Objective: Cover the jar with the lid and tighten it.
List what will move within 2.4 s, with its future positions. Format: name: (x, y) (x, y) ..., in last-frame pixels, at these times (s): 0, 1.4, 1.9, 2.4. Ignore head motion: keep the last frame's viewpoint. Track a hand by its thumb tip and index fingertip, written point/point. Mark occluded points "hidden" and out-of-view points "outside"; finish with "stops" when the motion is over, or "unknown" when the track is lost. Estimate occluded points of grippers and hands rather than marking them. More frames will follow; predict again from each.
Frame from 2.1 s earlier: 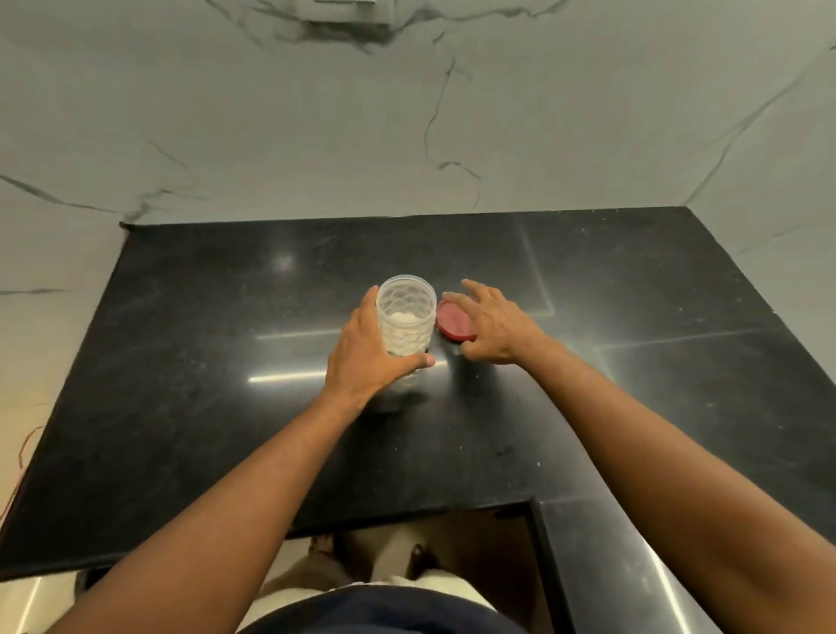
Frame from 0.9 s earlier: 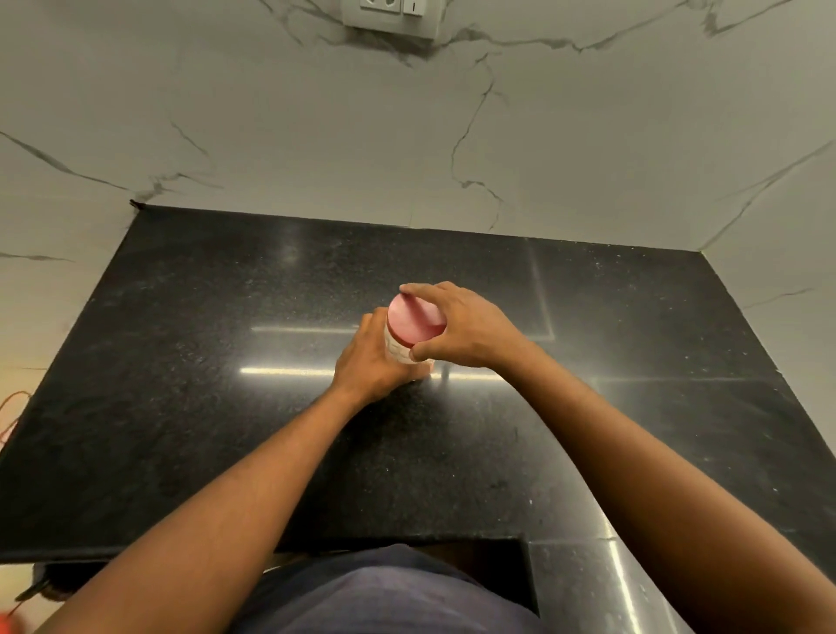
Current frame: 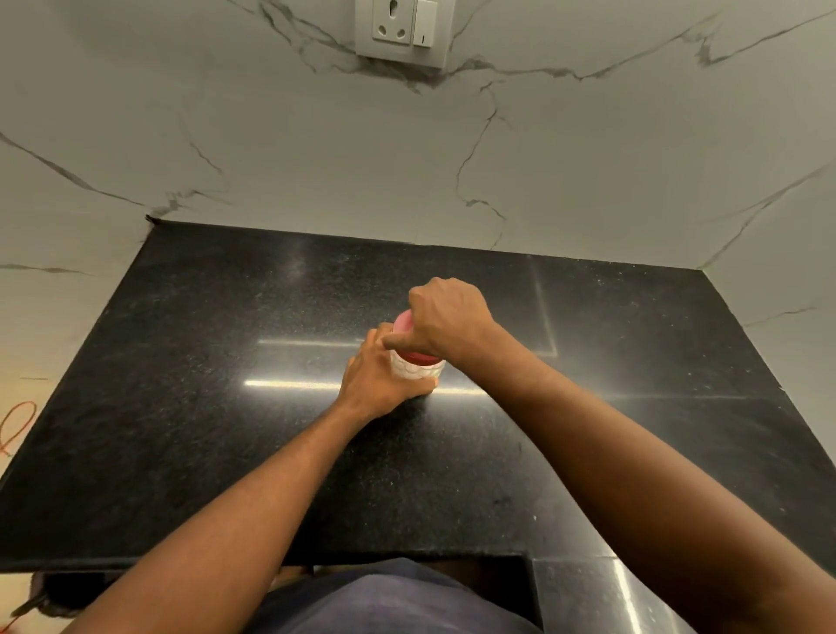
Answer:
clear plastic jar with white contents: (415, 366) (410, 363) (404, 361) (374, 327)
red round jar lid: (415, 339) (416, 336) (412, 332) (372, 286)
left hand: (441, 381)/(403, 328) (437, 380)/(400, 333) (435, 380)/(398, 336) (384, 344)/(361, 293)
right hand: (379, 339)/(423, 317) (419, 362)/(388, 305) (399, 373)/(400, 288) (360, 332)/(392, 290)

